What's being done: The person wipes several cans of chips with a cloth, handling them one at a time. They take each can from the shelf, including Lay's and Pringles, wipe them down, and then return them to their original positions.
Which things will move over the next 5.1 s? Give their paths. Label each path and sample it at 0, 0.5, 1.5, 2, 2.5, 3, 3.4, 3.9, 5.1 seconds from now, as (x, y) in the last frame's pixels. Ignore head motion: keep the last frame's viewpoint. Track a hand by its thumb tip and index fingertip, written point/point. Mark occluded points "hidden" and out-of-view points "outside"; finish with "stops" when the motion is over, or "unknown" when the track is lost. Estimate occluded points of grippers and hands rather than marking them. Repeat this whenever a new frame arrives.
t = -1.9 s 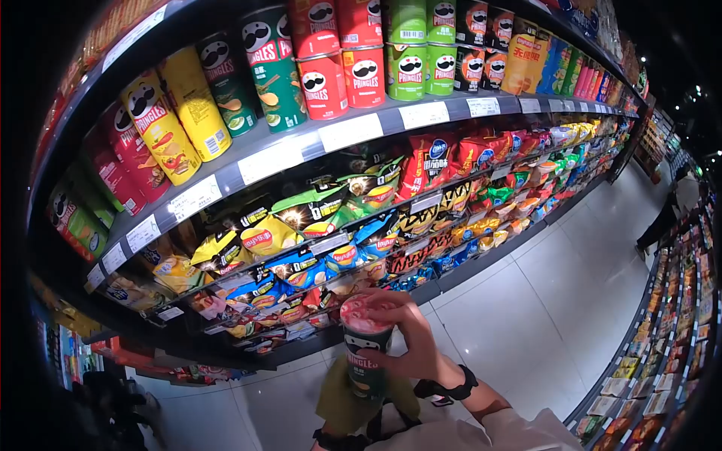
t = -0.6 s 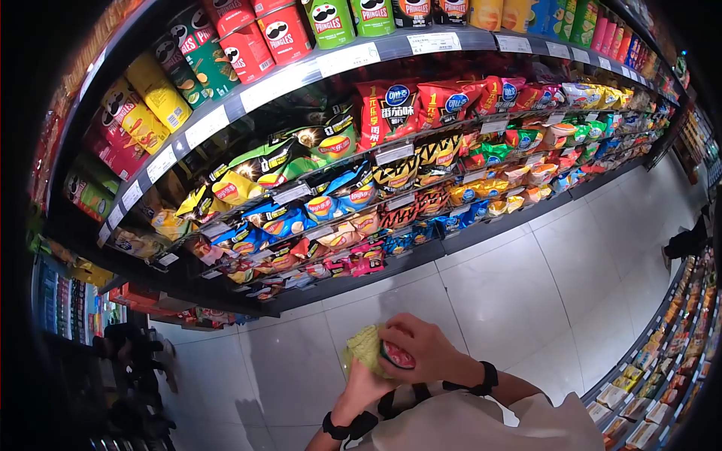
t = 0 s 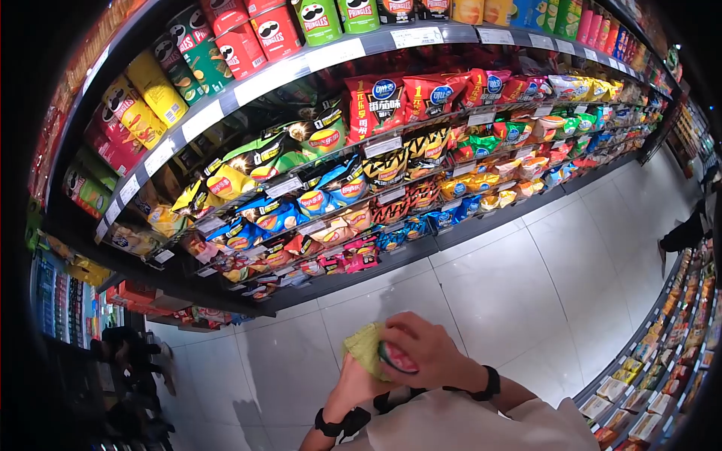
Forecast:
dark green Pringles can: (395, 360) (351, 352) (391, 339) (387, 329) (382, 329) (376, 352) (385, 338) (291, 237) (173, 75)
olive green cloth: (364, 347) (369, 357) (336, 322) (321, 346) (339, 329) (402, 333) (348, 352) (322, 363) (271, 342)
left hand: (404, 381)/(393, 336) (333, 377)/(334, 341) (375, 372)/(355, 348) (346, 354)/(333, 340) (306, 342)/(314, 316) (414, 379)/(401, 346) (384, 368)/(362, 336) (306, 347)/(308, 335) (254, 330)/(258, 319)
right hand: (384, 364)/(385, 335) (399, 365)/(397, 328) (435, 315)/(416, 317) (434, 317)/(420, 312) (421, 346)/(429, 313) (411, 337)/(400, 325) (378, 369)/(370, 312) (264, 275)/(250, 203) (94, 239)/(86, 231)

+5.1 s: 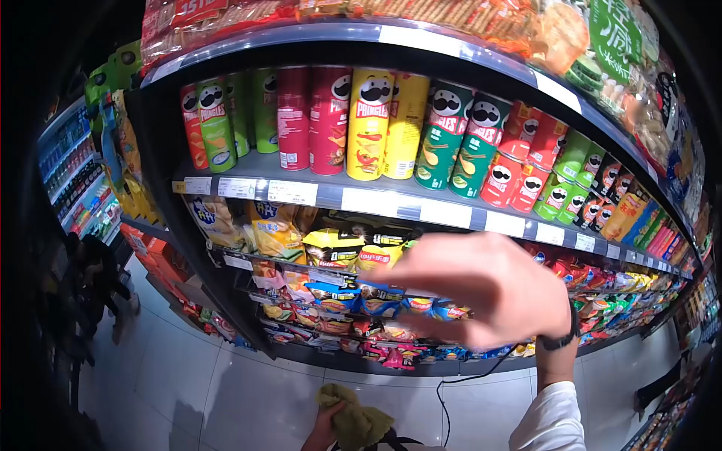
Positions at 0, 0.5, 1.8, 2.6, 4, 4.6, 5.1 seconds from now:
olive green cloth: (354, 419) (386, 437) (259, 380) (237, 374) (232, 330) (209, 340) (235, 327)
light green Pringles can: (217, 126) (217, 126) (217, 126) (217, 126) (217, 358) (227, 331) (212, 348)
left hand: (343, 404)/(343, 394) (376, 420)/(377, 412) (259, 396)/(265, 388) (225, 364)/(231, 356) (215, 316)/(228, 314) (224, 338)/(240, 335) (204, 319)/(224, 325)
right hand: (415, 316)/(391, 287) outside (242, 411)/(234, 401) (215, 150)/(226, 127) (213, 386)/(231, 361) (217, 360)/(242, 347) (202, 378)/(210, 367)

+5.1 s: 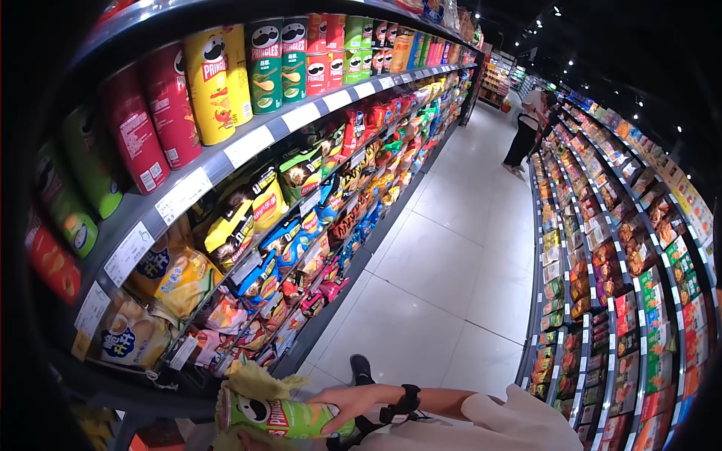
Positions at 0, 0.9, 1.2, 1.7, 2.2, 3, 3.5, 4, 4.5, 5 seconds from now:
olive green cloth: (254, 395) (267, 396) (321, 387) (361, 350) (398, 366) (355, 419) (362, 379) (334, 367) (327, 360) (382, 381)
light green Pringles can: (288, 415) (307, 408) (304, 367) (367, 336) (425, 326) (420, 346) (435, 331) (395, 339) (394, 350) (392, 343)
left hand: (238, 426)/(248, 409) (271, 421)/(264, 411) (329, 396)/(319, 386) (376, 354)/(365, 344) (407, 343)/(398, 336) (357, 428)/(347, 420) (340, 408)/(333, 387) (317, 418)/(318, 389) (360, 419)/(339, 388) (393, 377)/(368, 366)
right hand: (327, 437)/(309, 428) (355, 421)/(333, 408) (348, 385)/(338, 353) (410, 363)/(395, 340) (428, 345)/(407, 314) (426, 327)/(411, 313) (453, 313)/(427, 293) (427, 338)/(412, 314) (429, 347)/(404, 322) (421, 347)/(404, 319)

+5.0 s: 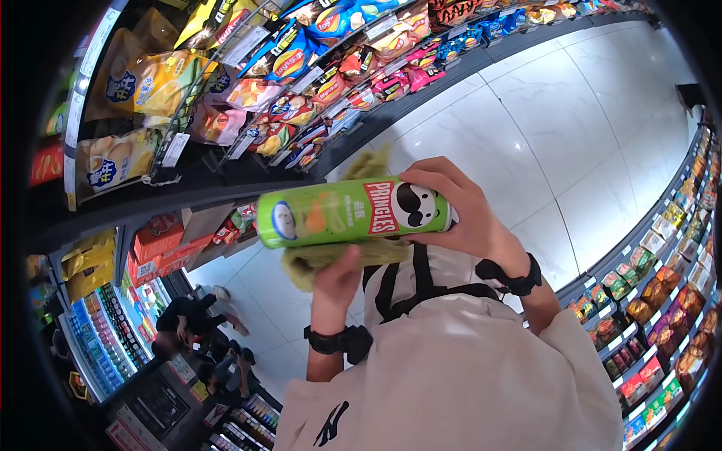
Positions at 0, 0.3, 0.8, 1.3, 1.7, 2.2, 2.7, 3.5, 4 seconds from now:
olive green cloth: (333, 250) (290, 233) (281, 256) (349, 258) (336, 263) (324, 250) (220, 301) (232, 279) (233, 268)
light green Pringles can: (355, 212) (380, 206) (379, 208) (409, 222) (435, 253) (394, 241) (160, 185) hidden hidden
left hand: (348, 254)/(335, 215) (310, 250)/(291, 221) (305, 243)/(282, 231) (359, 246)/(363, 235) (367, 309)/(354, 283) (357, 283)/(341, 263) (245, 325)/(235, 300) (240, 295)/(238, 271) (230, 262)/(229, 243)
right hand: (411, 239)/(405, 178) (434, 228)/(427, 178) (430, 235)/(426, 183) (399, 277)/(402, 178) (377, 317)/(347, 284) (345, 280)/(326, 232) (159, 253)/(91, 187) unknown

